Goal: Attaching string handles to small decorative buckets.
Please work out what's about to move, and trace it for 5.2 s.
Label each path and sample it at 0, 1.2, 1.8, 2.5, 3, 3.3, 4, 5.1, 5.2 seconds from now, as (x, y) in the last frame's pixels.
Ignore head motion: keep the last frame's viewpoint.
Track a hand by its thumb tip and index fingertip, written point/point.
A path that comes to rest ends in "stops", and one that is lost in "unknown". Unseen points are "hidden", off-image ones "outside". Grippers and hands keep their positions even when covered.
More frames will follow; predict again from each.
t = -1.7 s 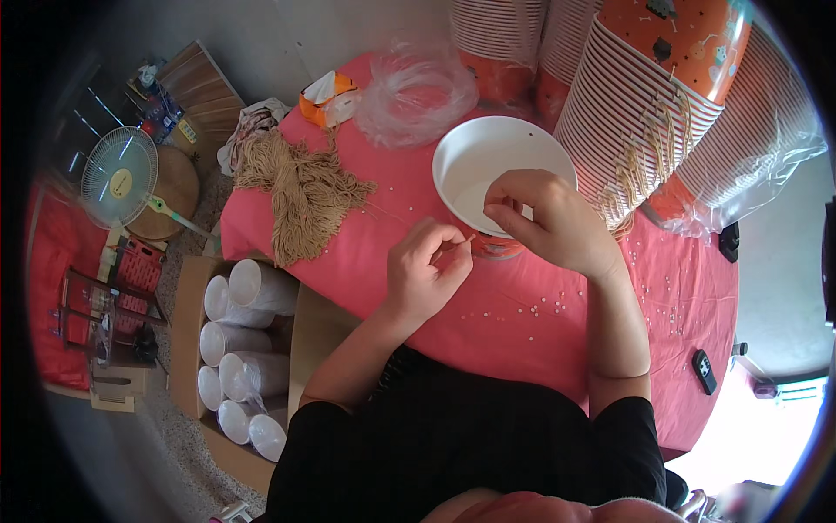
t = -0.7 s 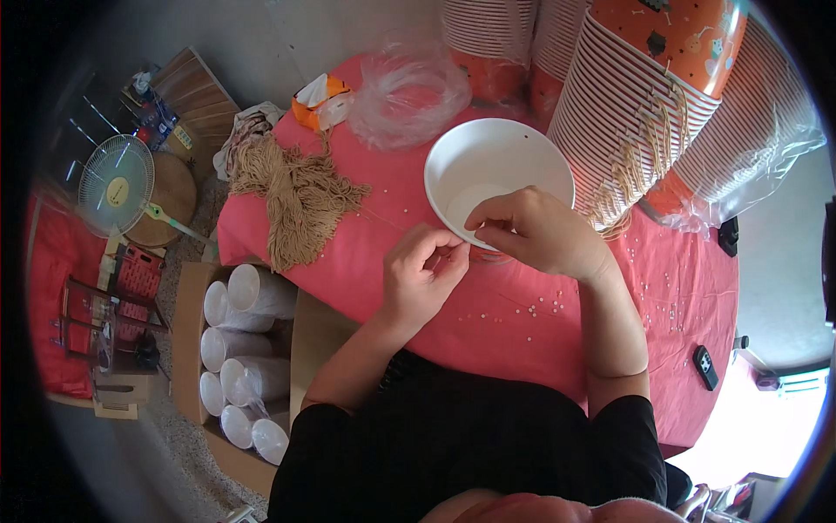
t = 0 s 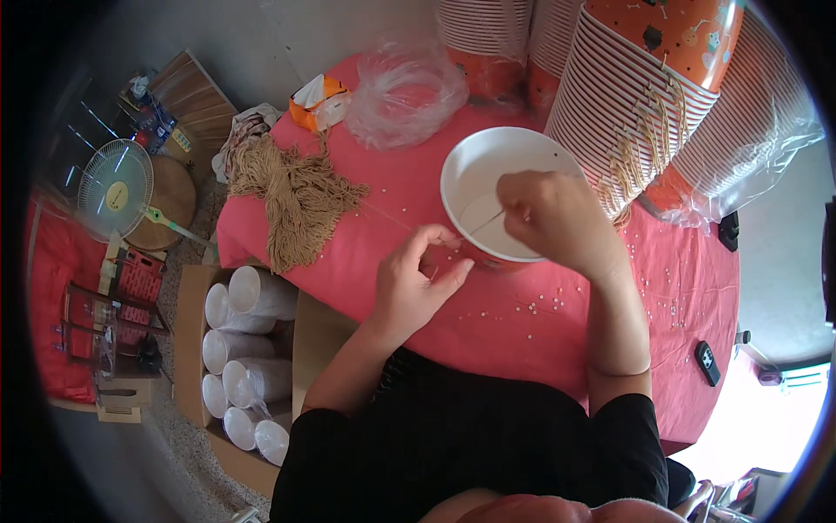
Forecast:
tan twine handle string: (483, 224) (493, 260) (479, 249) (454, 244) (478, 236) (481, 248) (506, 248) (503, 285) (503, 285)
left hand: (465, 264)/(449, 240) (422, 298)/(437, 292) (440, 259)/(437, 251) (422, 246)/(422, 235) (463, 247)/(458, 231) (454, 236)/(454, 225) (459, 247)/(461, 242) (451, 251)/(456, 241) (451, 251)/(457, 240)
right hand: (517, 207)/(520, 206) (620, 277)/(604, 253) (528, 257)/(530, 251) (486, 254)/(483, 246) (501, 235)/(501, 233) (507, 239)/(500, 225) (493, 210)/(485, 198) (483, 237)/(483, 233) (482, 236)/(482, 233)

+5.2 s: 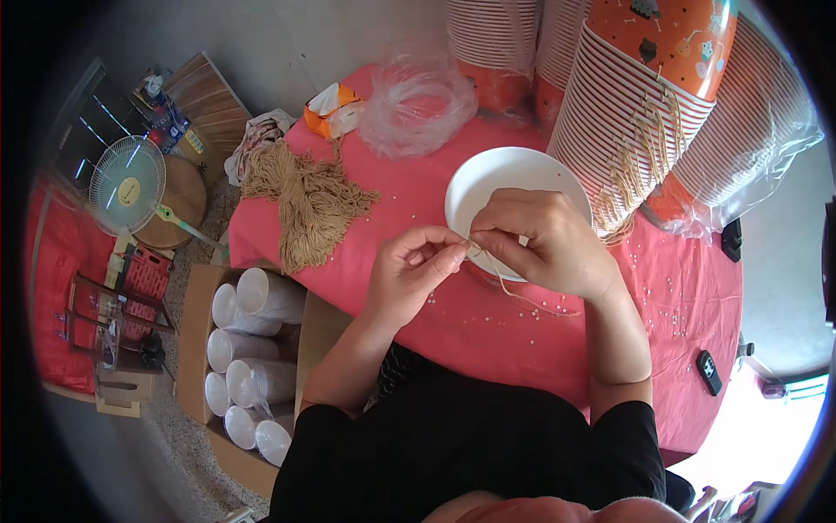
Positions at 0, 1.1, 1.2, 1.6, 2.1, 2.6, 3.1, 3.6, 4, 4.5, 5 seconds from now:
tan twine handle string: (506, 288) (496, 289) (496, 289) (487, 283) (487, 280) (488, 283) (490, 278) (485, 279) (485, 265) (485, 258) (525, 201)
left hand: (458, 254)/(463, 244) (463, 257)/(456, 253) (461, 256)/(454, 252) (442, 237)/(443, 237) (438, 237)/(447, 237) (447, 246)/(450, 233) (451, 239)/(453, 225) (452, 237)/(454, 226) (442, 232)/(446, 219) (451, 225)/(454, 218) (464, 247)/(461, 240)
right hand: (487, 240)/(486, 237) (471, 253)/(477, 260) (472, 255)/(479, 262) (461, 250)/(463, 236) (464, 241)/(462, 230) (472, 238)/(470, 234) (479, 236)/(482, 230) (487, 242)/(486, 236) (496, 230)/(494, 225) (489, 230)/(486, 219) (577, 166)/(583, 168)

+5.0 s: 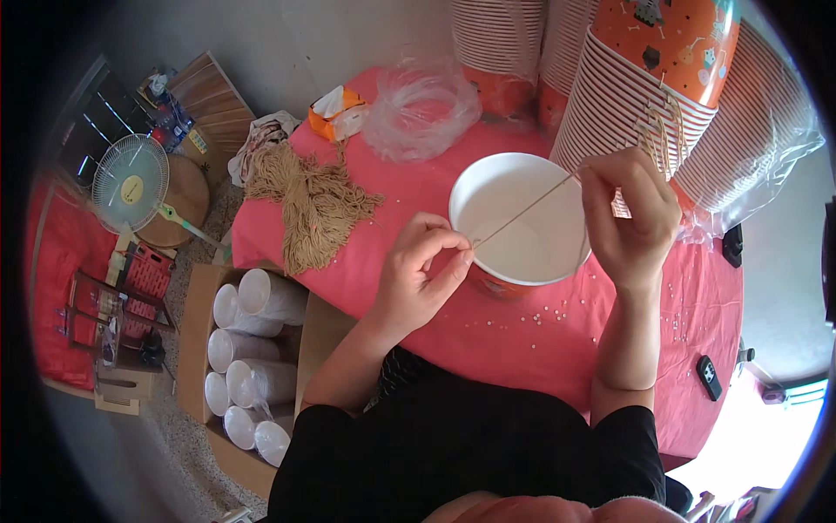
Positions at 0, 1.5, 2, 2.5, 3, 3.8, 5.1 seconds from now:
orange paper bucket with white interior: (519, 222) (477, 208) (494, 210) (494, 210) (494, 210) (494, 210) (512, 188)
tan twine handle string: (529, 207) (485, 235) (493, 202) (511, 210) (489, 219) (484, 218) (496, 185)
left hand: (467, 251)/(464, 244) (475, 277)/(481, 237) (390, 291)/(393, 282) (397, 294)/(393, 286) (435, 298)/(431, 290) (436, 294)/(443, 292) (451, 273)/(466, 264)
right hand: (580, 172)/(587, 174) (527, 209)/(522, 197) (573, 159)/(568, 147) (542, 178)/(539, 162) (462, 320)/(436, 284) (462, 310)/(459, 290) (513, 266)/(521, 258)

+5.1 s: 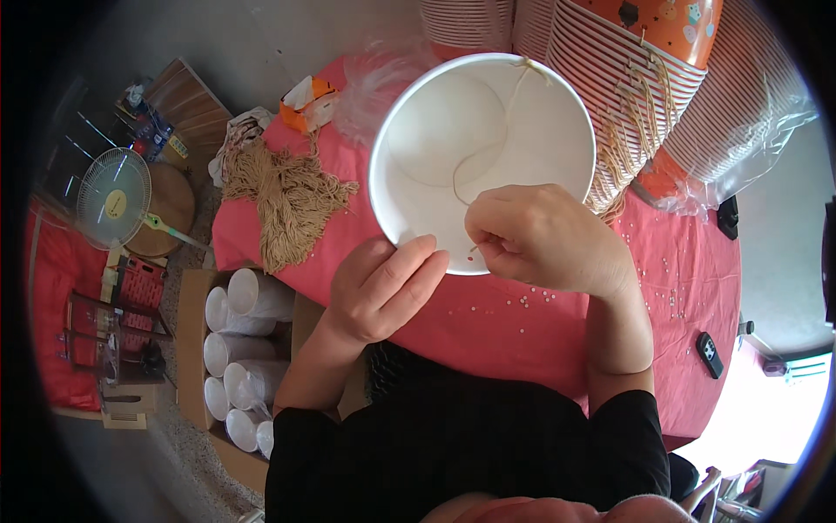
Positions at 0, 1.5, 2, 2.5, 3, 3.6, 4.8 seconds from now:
orange paper bucket with white interior: (481, 163) (477, 176) stops
tan twine handle string: (465, 162) (487, 164) (485, 165) (469, 217) (481, 167) (475, 215) (471, 211)
left hand: (423, 259)/(437, 250) (447, 237)/(437, 226) (436, 236)/(429, 231) (368, 221)/(374, 206) (431, 238)/(433, 209) (455, 219)/(456, 213) (444, 231)/(444, 223)
right hand: (489, 248)/(498, 239) (475, 242)/(469, 229) (465, 222)/(467, 219) (482, 197)/(479, 186) (455, 242)/(444, 233) (485, 213)/(467, 200) (504, 200)/(500, 197)

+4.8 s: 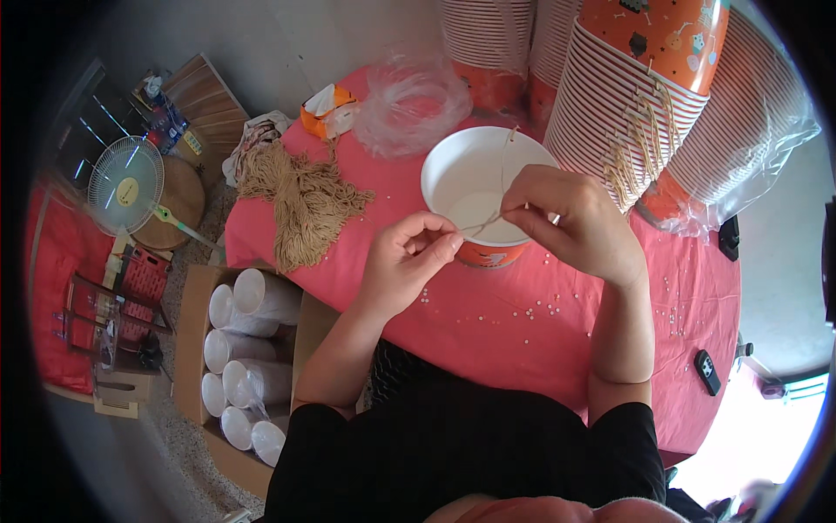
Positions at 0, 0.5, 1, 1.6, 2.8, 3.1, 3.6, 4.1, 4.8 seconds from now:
tan twine handle string: (486, 222) (475, 234) (500, 179) (510, 180) (501, 179) (507, 175) (471, 213) (467, 215) (462, 216)
left hand: (459, 241)/(459, 232) (466, 243)/(470, 237) (469, 246)/(467, 240) (465, 245)/(461, 242) (436, 230)/(445, 233) (445, 234)/(450, 227) (449, 243)/(455, 232) (443, 242)/(447, 232) (447, 228)/(443, 222)
right hand: (517, 213)/(514, 210) (487, 233)/(486, 227) (480, 237)/(483, 234) (476, 243)/(487, 246) (469, 234)/(460, 223) (474, 230)/(468, 219) (488, 212)/(496, 208) (488, 212)/(498, 206) (496, 221)/(490, 212)

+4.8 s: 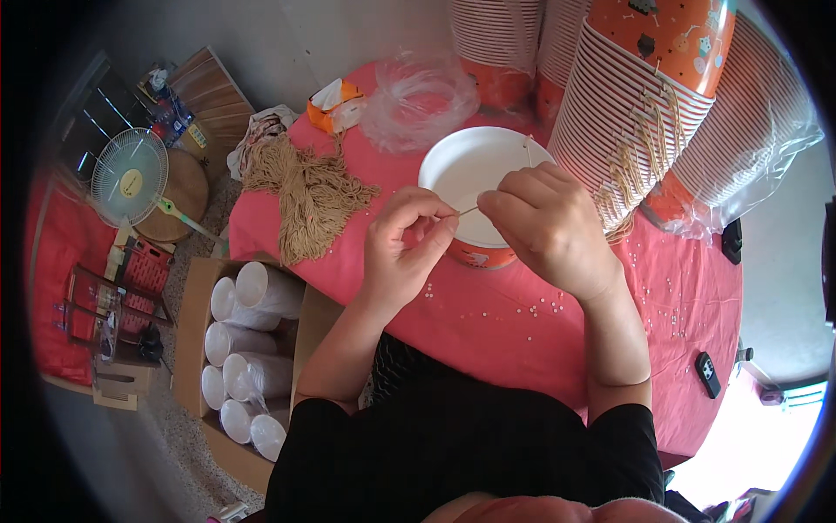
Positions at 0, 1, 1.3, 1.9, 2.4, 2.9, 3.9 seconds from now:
orange paper bucket with white interior: (485, 194) (492, 194) (494, 193) (494, 192) (494, 192) (491, 194) (455, 231)
tan twine handle string: (469, 211) (508, 184) (508, 184) (510, 187) (506, 188) (507, 189) (468, 182)
left hand: (454, 222)/(450, 216) (455, 235)/(454, 225) (455, 235)/(452, 227) (454, 238)/(452, 228) (454, 239)/(454, 222) (441, 235)/(445, 215) (369, 202)/(371, 184)
right hand: (503, 216)/(497, 207) (550, 157)/(556, 151) (552, 156)/(558, 150) (560, 159)/(561, 149) unknown

